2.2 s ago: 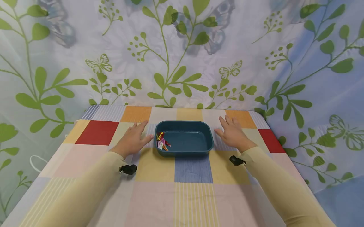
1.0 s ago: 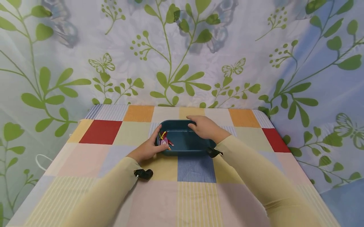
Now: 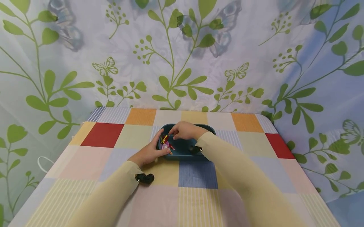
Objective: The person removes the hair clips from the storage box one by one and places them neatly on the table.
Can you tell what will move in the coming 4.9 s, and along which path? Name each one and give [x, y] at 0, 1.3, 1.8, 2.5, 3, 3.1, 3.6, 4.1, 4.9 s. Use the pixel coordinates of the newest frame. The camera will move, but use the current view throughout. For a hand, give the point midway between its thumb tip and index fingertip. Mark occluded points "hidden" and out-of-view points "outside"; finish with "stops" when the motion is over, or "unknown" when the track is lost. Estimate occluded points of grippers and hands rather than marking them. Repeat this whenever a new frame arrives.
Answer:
red hair clip: [172, 148] hidden hidden [171, 138] [180, 128] [184, 125] [213, 118] [222, 132] [221, 137]
right hand: [173, 137] [172, 145] [173, 144] [174, 140] [181, 128] [185, 125] [214, 117] [224, 132] [223, 137]

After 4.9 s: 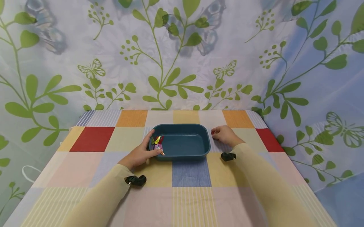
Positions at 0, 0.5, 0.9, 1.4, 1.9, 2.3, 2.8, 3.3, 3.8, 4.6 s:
right hand: [214, 135] [215, 135] [214, 134] [215, 134] [214, 134] [214, 134] [217, 129] [195, 117] [174, 127] [165, 136]

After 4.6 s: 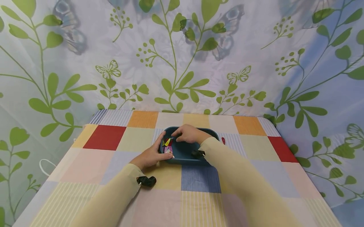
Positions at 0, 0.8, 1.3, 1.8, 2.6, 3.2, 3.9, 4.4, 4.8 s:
red hair clip: [171, 143] [171, 143] [171, 143] [171, 143] [171, 144] [171, 142] [188, 127] [207, 123] [221, 126]
right hand: [176, 139] [175, 146] [176, 147] [175, 148] [174, 148] [173, 143] [190, 128] [209, 124] [223, 126]

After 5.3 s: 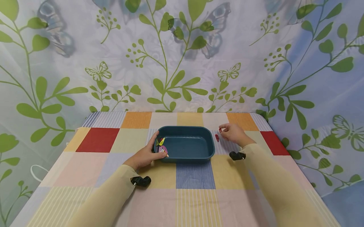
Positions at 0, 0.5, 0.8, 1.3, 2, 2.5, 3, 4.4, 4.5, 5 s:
right hand: [223, 131] [223, 135] [222, 136] [222, 136] [223, 138] [223, 138] [223, 139] [206, 121] [199, 122] [176, 133]

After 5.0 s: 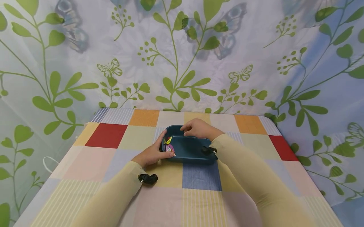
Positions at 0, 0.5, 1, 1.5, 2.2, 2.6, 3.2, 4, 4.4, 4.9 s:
pink hair clip: [171, 148] [171, 148] [171, 148] [172, 146] [172, 144] [172, 145] [171, 144] [179, 136] [189, 129] [213, 121]
right hand: [185, 133] [176, 140] [173, 147] [174, 148] [175, 146] [175, 145] [175, 145] [180, 137] [190, 128] [214, 121]

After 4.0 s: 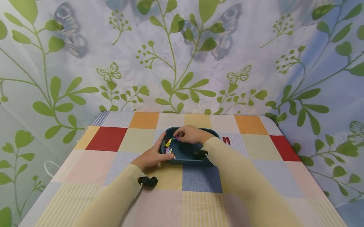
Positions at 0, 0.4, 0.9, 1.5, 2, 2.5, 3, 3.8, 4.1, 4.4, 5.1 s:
pink hair clip: [178, 137] [188, 130] [213, 122] [233, 131] [232, 137] stops
right hand: [179, 139] [189, 130] [213, 122] [235, 131] [234, 138] [234, 139] stops

